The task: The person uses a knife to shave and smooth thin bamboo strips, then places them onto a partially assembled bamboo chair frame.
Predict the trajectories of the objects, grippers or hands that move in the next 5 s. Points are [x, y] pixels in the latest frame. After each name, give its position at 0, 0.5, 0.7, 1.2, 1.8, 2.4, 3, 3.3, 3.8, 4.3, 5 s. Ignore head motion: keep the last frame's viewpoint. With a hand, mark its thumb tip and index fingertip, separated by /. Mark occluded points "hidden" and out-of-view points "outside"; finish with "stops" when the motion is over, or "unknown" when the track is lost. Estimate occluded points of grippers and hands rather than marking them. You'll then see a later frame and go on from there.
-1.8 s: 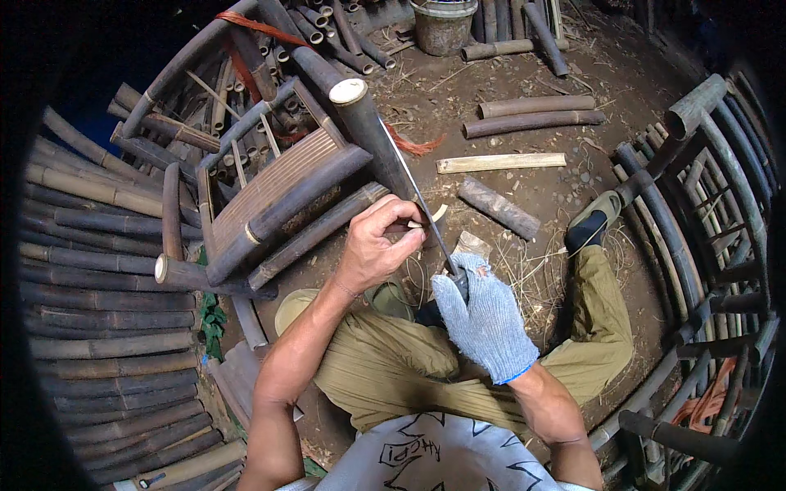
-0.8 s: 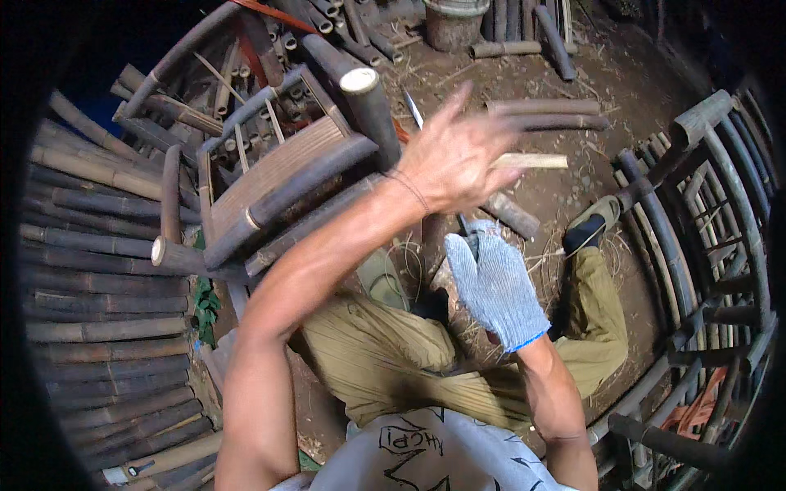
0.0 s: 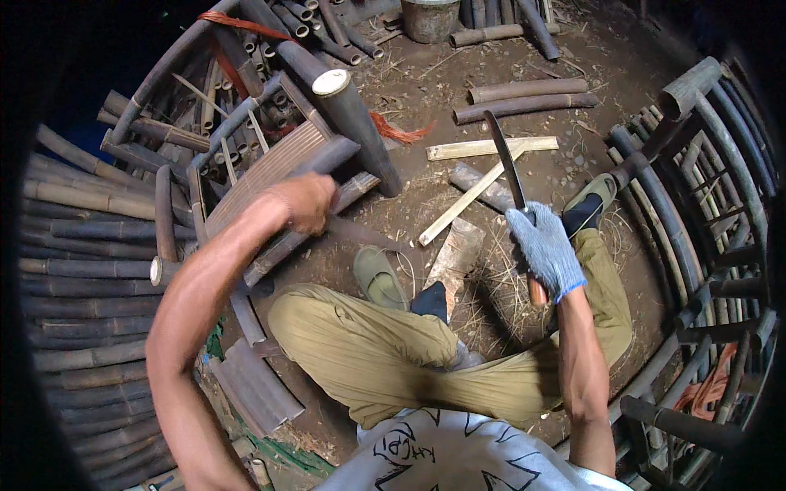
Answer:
large knife with wooden handle: [515, 190] [523, 229] [529, 222] [496, 228] [436, 229] [456, 225] [457, 203] [509, 209] [500, 198] [444, 266] [522, 156]
thin bamboo strip: [362, 233] [389, 169] [399, 194] [411, 204] [424, 230] [433, 226] [417, 204] [377, 241] [408, 184] [444, 198] [418, 268]
left hand: [315, 226]/[323, 210] [342, 142]/[335, 121] [375, 161]/[373, 138] [407, 193]/[405, 163] [419, 221]/[417, 206] [451, 163]/[443, 138] [488, 142]/[458, 98] [344, 245]/[337, 226] [367, 252]/[373, 256] [427, 283]/[429, 282] [378, 356]/[393, 353]
right hand: [509, 215]/[517, 230] [511, 276]/[513, 263] [516, 280]/[515, 263] [493, 292]/[501, 269] [447, 291]/[460, 264] [462, 276]/[478, 270] [460, 235]/[481, 235] [508, 243]/[517, 231] [502, 236]/[518, 218] [448, 283]/[471, 273] [525, 187]/[534, 199]

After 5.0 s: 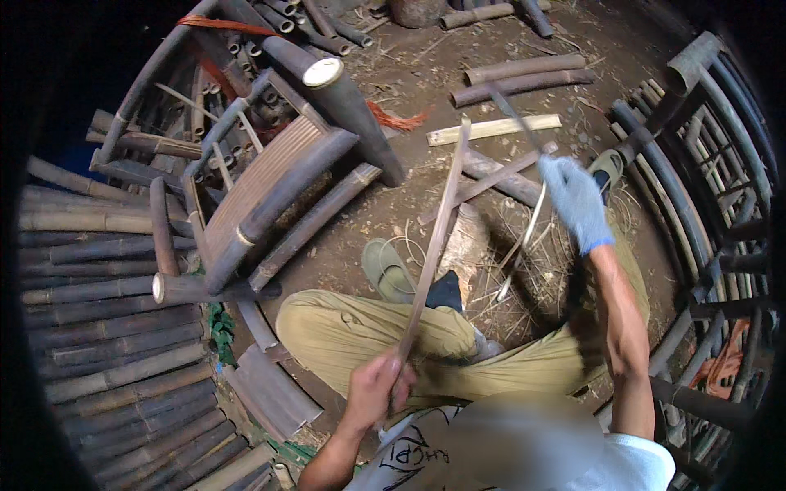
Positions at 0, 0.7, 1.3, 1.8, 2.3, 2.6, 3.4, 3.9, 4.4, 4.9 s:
large knife with wooden handle: [531, 137] [488, 180] [447, 241] [493, 172] [578, 130] [444, 256] [575, 129] [482, 204] [445, 259] [491, 179]
thin bamboo strip: [431, 260] [451, 249] [436, 221] [457, 257] [406, 291] [436, 222] [439, 305] [436, 316] [433, 227] [441, 267]
left hand: [397, 356]/[412, 351] [425, 340]/[433, 316] [411, 279]/[433, 260] [417, 332]/[436, 309] [363, 393]/[391, 375] [424, 275]/[435, 292] [393, 394]/[404, 380] [441, 268]/[447, 246] [425, 288]/[433, 276] [416, 350]/[420, 329]
right hand: [536, 169]/[546, 181] [500, 204]/[513, 207] [469, 265]/[491, 254] [504, 204]/[521, 201] [567, 164]/[574, 178] [462, 272]/[484, 263] [565, 150]/[567, 167] [463, 211]/[461, 230] [461, 274]/[485, 261] [499, 204]/[520, 200]

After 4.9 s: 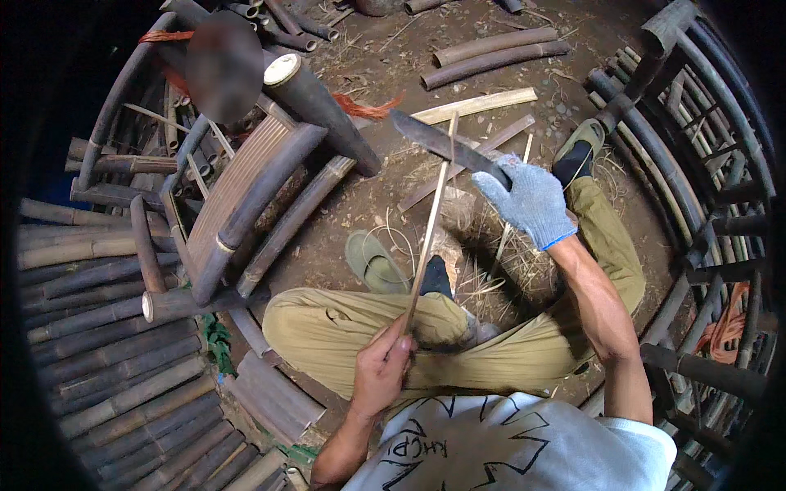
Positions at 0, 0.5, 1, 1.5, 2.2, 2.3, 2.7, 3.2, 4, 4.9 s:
large knife with wooden handle: [467, 156] [432, 226] [499, 119] [424, 237] [552, 121] [556, 111] [426, 221] [567, 98] [511, 261] [461, 234]
thin bamboo strip: [425, 252] [417, 206] [446, 249] [420, 220] [415, 303] [376, 307] [425, 223] [420, 278] [199, 264] [350, 257]
left hand: [405, 342]/[408, 319] [407, 265]/[416, 246] [412, 340]/[417, 313] [397, 272]/[416, 248] [367, 371]/[391, 352] [357, 368]/[387, 348] [417, 263]/[427, 246] [375, 357]/[392, 340] [213, 240]/[210, 243] [382, 237]/[382, 242]
right hand: [477, 181]/[499, 175] [453, 248]/[475, 234] [512, 146]/[521, 159] [443, 257]/[469, 242] [544, 154]/[554, 149] [556, 143]/[562, 146] [449, 242]/[475, 230] [557, 127]/[558, 139] [509, 272]/[506, 274] [470, 248]/[473, 247]

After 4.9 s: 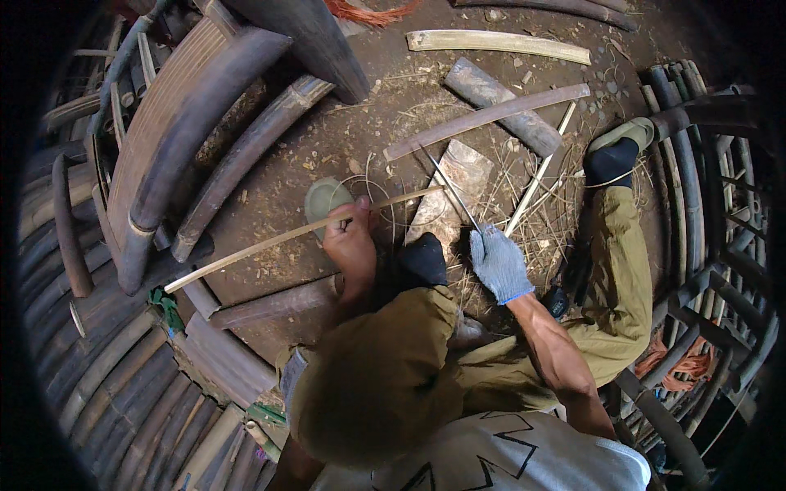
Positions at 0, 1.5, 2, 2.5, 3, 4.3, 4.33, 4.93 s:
thin bamboo strip: [313, 226] [111, 143] [128, 99] [144, 106] [165, 76] hidden hidden hidden
wider flat bamboo slat: [486, 117] [486, 117] [486, 117] [486, 117] [486, 117] [486, 117] [486, 117] [516, 104]
left hand: [360, 201]/[360, 206] [126, 99]/[128, 104] [149, 67]/[162, 64] [123, 130]/[103, 155] [124, 107]/[123, 129] [247, 108]/[236, 83] [256, 128]/[255, 101] [483, 138]/[479, 137]
right hand: [475, 234]/[477, 229] [447, 69]/outside unknown

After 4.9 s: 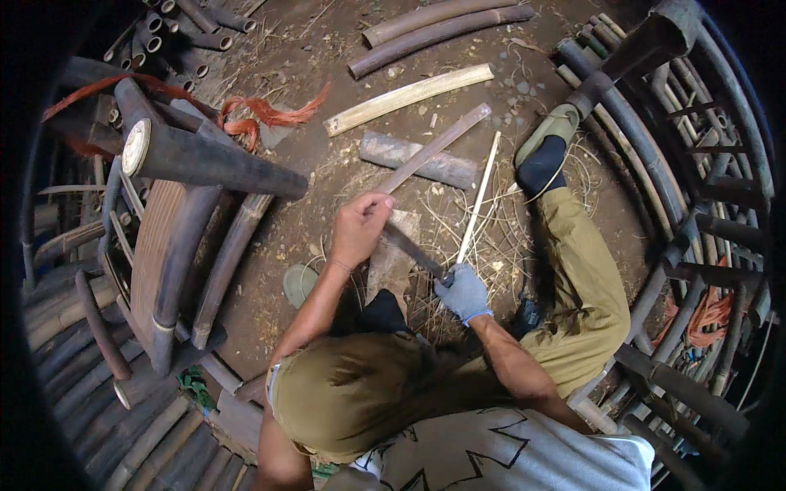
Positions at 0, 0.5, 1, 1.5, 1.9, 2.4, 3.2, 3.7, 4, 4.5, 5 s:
large knife with wooden handle: [424, 259] [470, 234] [459, 237] [421, 262] [389, 259] [408, 258] [420, 209] [358, 312] [410, 201] [369, 296] [417, 173]
thin bamboo strip: [480, 196] [480, 196] [406, 246] [277, 319] [277, 322] [280, 315] [308, 332] [332, 325] [372, 345] [316, 333] [378, 338]
wider flat bamboo slat: [425, 153] [378, 171] stops
left hand: [387, 203]/[388, 202] [396, 227]/[401, 231] [402, 201]/[406, 196] [309, 300]/[302, 291] [315, 306]/[302, 297] [321, 298]/[309, 284] [326, 330]/[339, 319] [356, 367]/[358, 346] [370, 421]/[367, 398] [341, 358]/[357, 336] [367, 409]/[373, 381]
right hand: [440, 284]/[453, 279] [459, 263]/[471, 263] [438, 312]/[448, 299] [431, 289]/[432, 273] [407, 285]/[413, 283] [427, 278]/[436, 281] [438, 271]/[464, 223] [379, 342]/[405, 317] [430, 238]/[459, 225] [392, 336]/[417, 307] [440, 223]/[458, 218]

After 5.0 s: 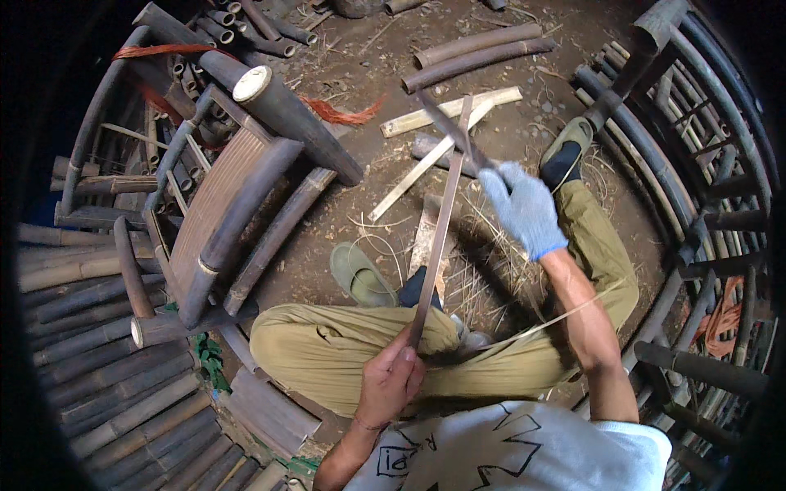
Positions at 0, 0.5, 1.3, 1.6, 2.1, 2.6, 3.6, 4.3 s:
large knife with wooden handle: [467, 145] [414, 235] [508, 127] [428, 210] [453, 183] [514, 121] [420, 277] [493, 147]
thin bamboo strip: [438, 243] [404, 210] [428, 297] [401, 229] [433, 249] [332, 244] [404, 240] [395, 280]
left hand: [410, 346]/[417, 321] [384, 284]/[404, 261] [369, 394]/[393, 375] [393, 300]/[405, 281] [415, 324]/[421, 303] [348, 361]/[361, 343] [400, 297]/[405, 284] [382, 359]/[391, 339]
right hand: [484, 178]/[497, 183] [438, 261]/[462, 247] [515, 149]/[524, 161] [453, 242]/[471, 227] [464, 214]/[483, 209] [517, 152]/[521, 163] [431, 296]/[458, 276] [504, 174]/[513, 183]

